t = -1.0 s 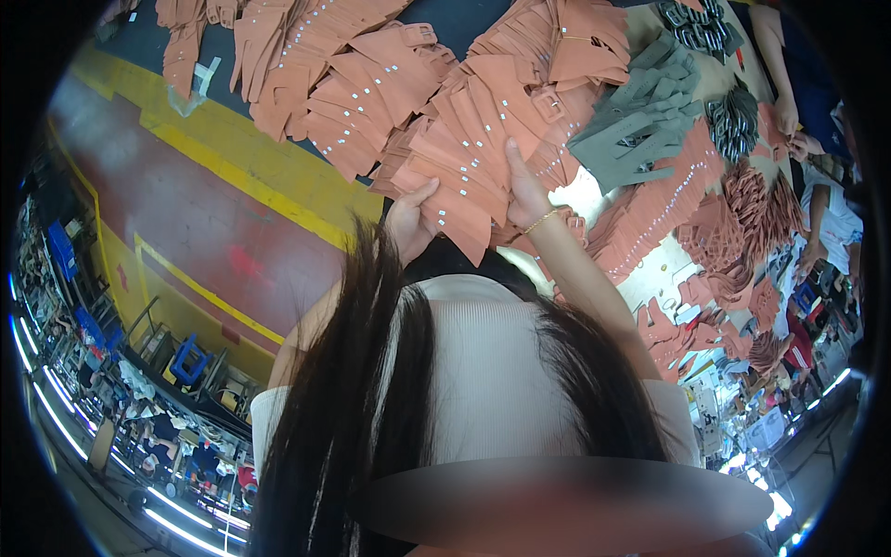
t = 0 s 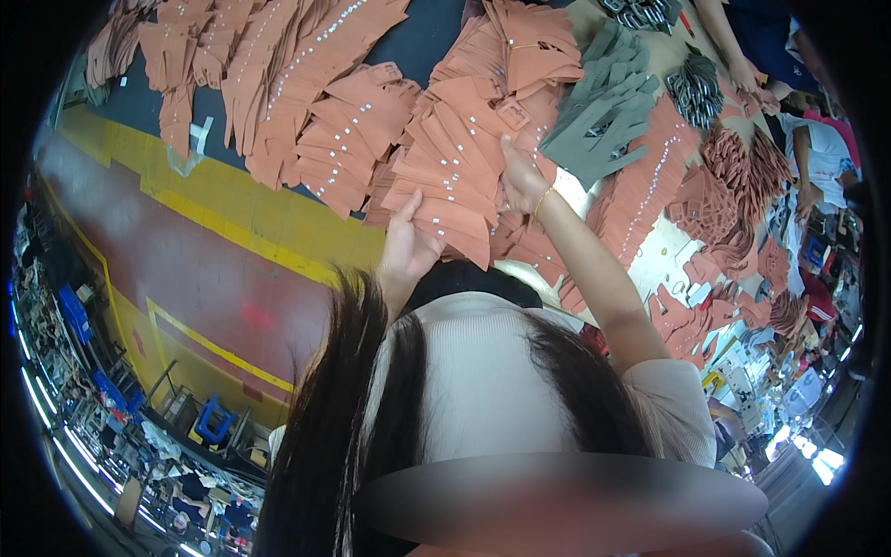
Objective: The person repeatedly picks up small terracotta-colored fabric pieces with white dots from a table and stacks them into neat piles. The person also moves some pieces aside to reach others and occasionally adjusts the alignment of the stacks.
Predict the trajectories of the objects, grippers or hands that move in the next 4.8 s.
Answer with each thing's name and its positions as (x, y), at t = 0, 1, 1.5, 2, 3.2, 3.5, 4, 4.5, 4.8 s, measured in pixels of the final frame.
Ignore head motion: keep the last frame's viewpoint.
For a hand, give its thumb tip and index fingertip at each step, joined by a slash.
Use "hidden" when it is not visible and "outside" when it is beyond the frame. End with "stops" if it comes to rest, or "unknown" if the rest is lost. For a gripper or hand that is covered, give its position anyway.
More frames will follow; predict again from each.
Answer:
fanned stack of terracotta fabric pieces with white dots: (450, 168) (449, 154) (448, 150) (444, 146) (440, 156) (458, 158) (448, 155) (404, 11) (408, 27)
left hand: (417, 192)/(437, 182) (392, 183)/(418, 183) (395, 185)/(413, 185) (390, 183)/(410, 183) (407, 186)/(426, 178) (414, 192)/(431, 184) (414, 196)/(434, 179) (378, 34)/(388, 27) (383, 41)/(390, 38)
right hand: (505, 133)/(474, 165) (505, 127)/(497, 155) (498, 126)/(463, 163) (493, 133)/(457, 159) (469, 151)/(450, 163) (507, 145)/(482, 168) (518, 128)/(497, 167) outside/(445, 13) (457, 4)/(450, 25)

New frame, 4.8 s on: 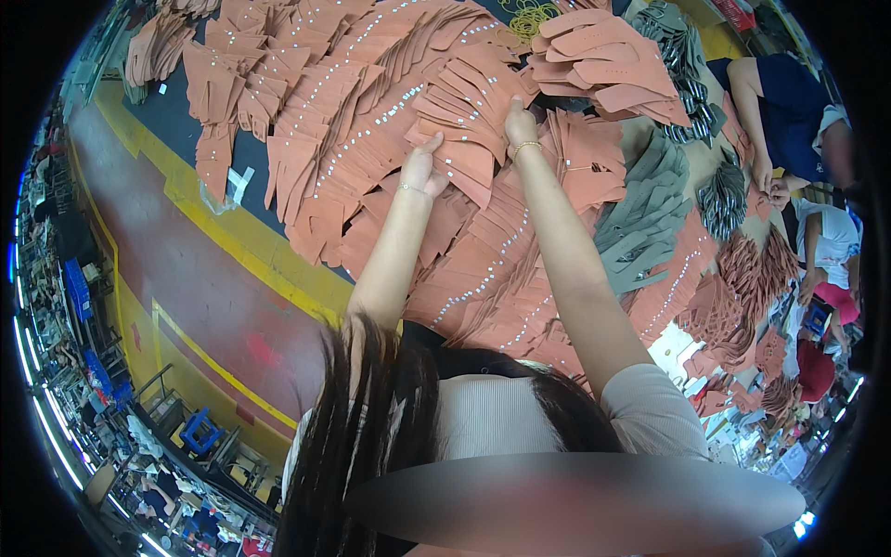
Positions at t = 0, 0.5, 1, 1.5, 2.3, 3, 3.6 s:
left hand: (441, 132)/(447, 127) (404, 172)/(413, 169) (407, 338)/(402, 323) (383, 381)/(380, 372) (332, 382)/(332, 375) (302, 304)/(302, 300) (303, 299)/(304, 294)
right hand: (516, 95)/(503, 115) (541, 192)/(537, 178) (476, 383)/(472, 367) (478, 410)/(481, 390) (402, 351)/(408, 334) (477, 228)/(515, 222) (476, 230)/(514, 224)

